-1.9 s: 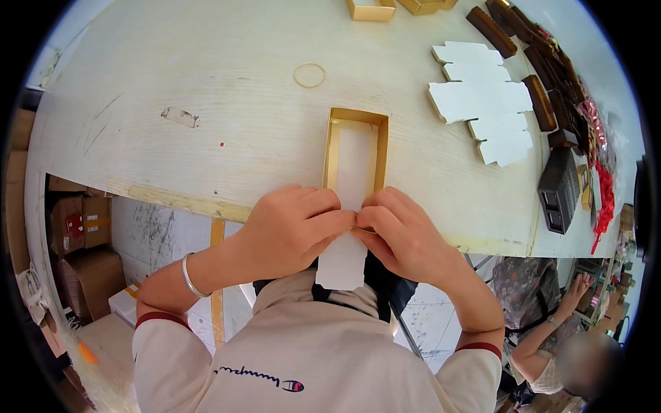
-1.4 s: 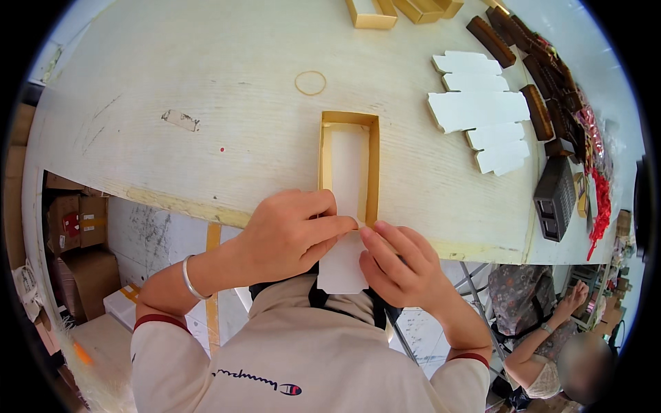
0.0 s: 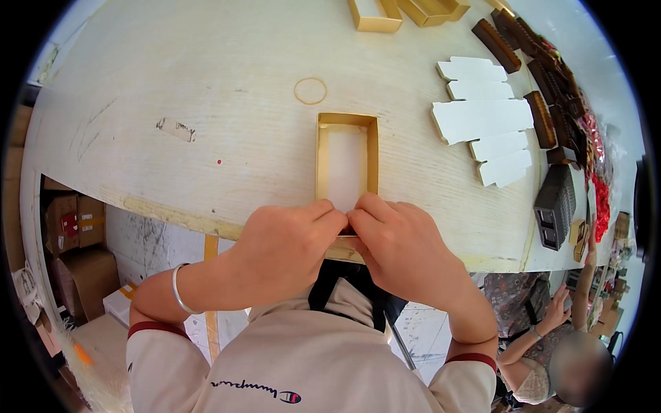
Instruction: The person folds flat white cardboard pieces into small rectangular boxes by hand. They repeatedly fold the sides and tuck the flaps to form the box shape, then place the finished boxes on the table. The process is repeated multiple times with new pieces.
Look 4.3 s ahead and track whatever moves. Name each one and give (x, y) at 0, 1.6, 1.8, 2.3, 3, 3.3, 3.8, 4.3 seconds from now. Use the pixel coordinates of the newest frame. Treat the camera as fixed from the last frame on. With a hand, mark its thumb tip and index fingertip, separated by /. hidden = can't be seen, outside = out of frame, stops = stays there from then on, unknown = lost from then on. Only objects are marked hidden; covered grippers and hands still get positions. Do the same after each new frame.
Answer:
gold cardboard box with white inside: (347, 176) (340, 172) (369, 58) outside stops
white and gold cardboard box blank: (482, 118) (482, 118) (482, 118) (482, 118) (480, 114) (502, 94) (507, 116) (501, 117)
left hand: (318, 239)/(330, 233) (328, 132)/(349, 113) (326, 41)/outside (292, 216)/(309, 193) (443, 122)/(419, 96) (451, 80)/(427, 88) (479, 128)/(465, 140) (481, 117)/(467, 122)
right hand: (367, 243)/(363, 236) (385, 242)/(379, 237) (436, 125)/(431, 96) (453, 185)/(471, 141) (467, 153)/(476, 113) (496, 132)/(500, 134) (466, 148)/(499, 129) (474, 145)/(479, 136)

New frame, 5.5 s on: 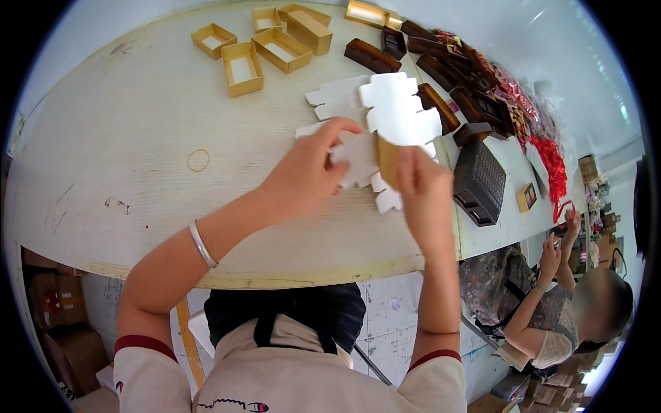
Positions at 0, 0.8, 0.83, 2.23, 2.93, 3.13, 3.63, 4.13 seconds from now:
white and gold cardboard box blank: (382, 145) (271, 237) (257, 240) (186, 221) (197, 240) (203, 241) (195, 241) (192, 256)
left hand: (355, 165)/(352, 137) (225, 295)/(232, 279) (254, 318)/(262, 303) (228, 268)/(220, 247) (223, 278)/(222, 271) (223, 278)/(221, 273) (211, 255)/(209, 234) (234, 223)/(241, 207)
right hand: (407, 151)/(407, 163) (324, 300)/(316, 246) (322, 305)/(315, 252) (273, 260)/(265, 241) (270, 278)/(266, 272) (268, 279)/(265, 275) (249, 294)/(235, 257) (274, 300)/(267, 287)

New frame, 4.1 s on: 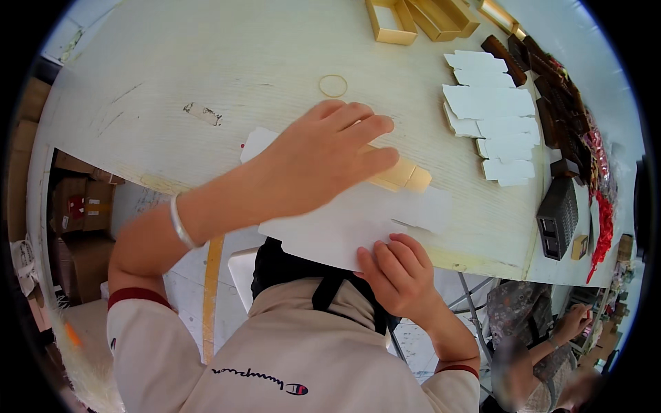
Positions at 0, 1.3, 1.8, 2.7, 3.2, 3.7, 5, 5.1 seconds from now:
white and gold cardboard box blank: (346, 201) (342, 197) (338, 203) (362, 199) (366, 204) (368, 195) (360, 184) (362, 184)
left hand: (361, 173)/(378, 158) (330, 225)/(327, 205) (320, 176)/(330, 163) (304, 262)/(319, 234) (320, 273)/(316, 251) (344, 259)/(342, 248) (354, 253)/(363, 233) (349, 254)/(363, 226)
right hand: (362, 265)/(364, 251) (381, 230)/(377, 221) (383, 234)/(374, 219) (364, 268)/(367, 259) (383, 268)/(384, 264) (363, 252)/(365, 245) (366, 255)/(378, 236) (367, 253)/(375, 234)

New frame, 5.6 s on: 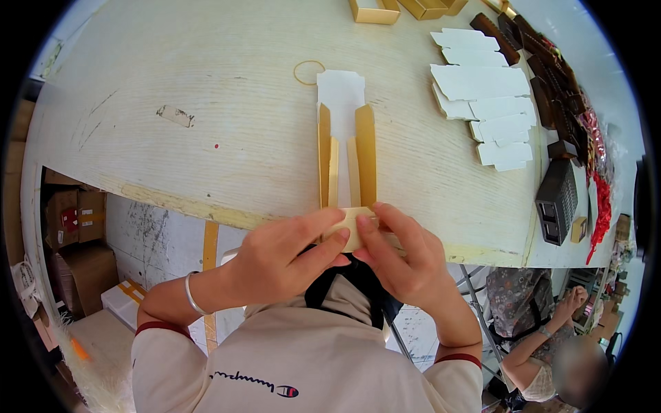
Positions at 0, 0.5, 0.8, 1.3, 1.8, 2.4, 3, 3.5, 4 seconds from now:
white and gold cardboard box blank: (345, 176) (356, 175) (359, 176) (355, 171) (326, 152) (353, 185) (354, 173) (348, 168) (350, 169)
left hand: (337, 252)/(340, 235) (326, 250)/(331, 244) (323, 254)/(325, 247) (319, 248)/(310, 211) (301, 215)/(321, 201) (302, 254)/(312, 240) (346, 245)/(344, 222) (337, 233)/(343, 222) (338, 233)/(338, 226)
right hand: (357, 248)/(362, 222) (365, 254)/(364, 246) (366, 261)/(362, 252) (336, 267)/(328, 228) (372, 259)/(368, 234) (382, 254)/(377, 234) (356, 236)/(365, 226) (372, 232)/(369, 225) (355, 264)/(354, 255)

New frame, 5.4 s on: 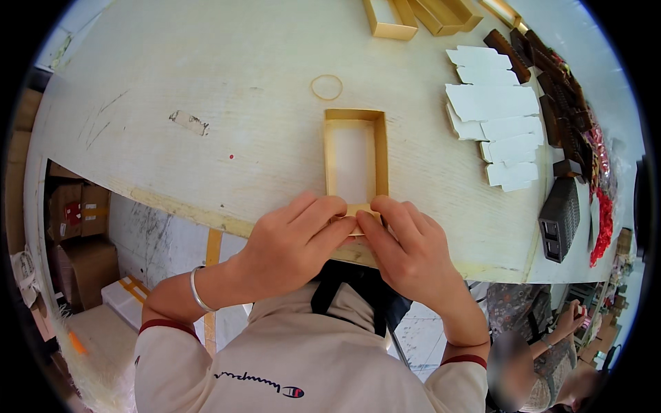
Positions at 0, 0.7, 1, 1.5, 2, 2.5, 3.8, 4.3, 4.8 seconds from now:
white and gold cardboard box blank: (354, 170) (357, 169) (352, 173) (356, 178) (383, 93) outside hidden hidden hidden
white and gold cardboard box blank: (493, 104) (493, 104) (493, 104) (493, 104) (493, 104) (486, 115) (376, 186) (368, 209) (373, 207)
left hand: (341, 235)/(344, 221) (332, 242)/(341, 203) (306, 189)/(346, 109) (316, 202)/(347, 137) (337, 131)/(342, 52) (420, 158)/(431, 128) (348, 226)/(355, 205) (342, 269)/(346, 248) (343, 241)/(339, 237)
right hand: (370, 240)/(366, 216) (375, 241)/(364, 229) (385, 239)/(406, 173) (372, 230)/(389, 148) (440, 198)/(489, 132) (467, 178)/(490, 151) (396, 240)/(410, 215) (386, 269)/(392, 248) (393, 256)/(403, 253)

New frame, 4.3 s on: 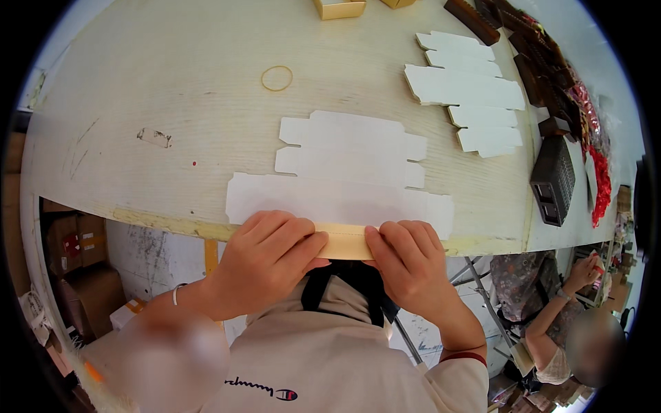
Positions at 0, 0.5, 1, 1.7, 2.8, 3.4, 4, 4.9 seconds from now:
white and gold cardboard box blank: (341, 194) (347, 192) (351, 191) (344, 199) (328, 206) (331, 174) (337, 180) (335, 167)
left hand: (322, 260)/(322, 237) (319, 231)/(314, 227) (315, 229)/(305, 200) (314, 233)/(332, 192) (303, 182)/(319, 163) (321, 235)/(297, 213) (282, 235)/(300, 219) (330, 236)/(337, 225)
right hand: (370, 255)/(372, 232) (374, 240)/(384, 236) (341, 273)/(342, 224) (370, 236)/(367, 227) (375, 232)/(368, 219) (349, 218)/(342, 210) (373, 211)/(365, 206) (347, 228)/(335, 209)

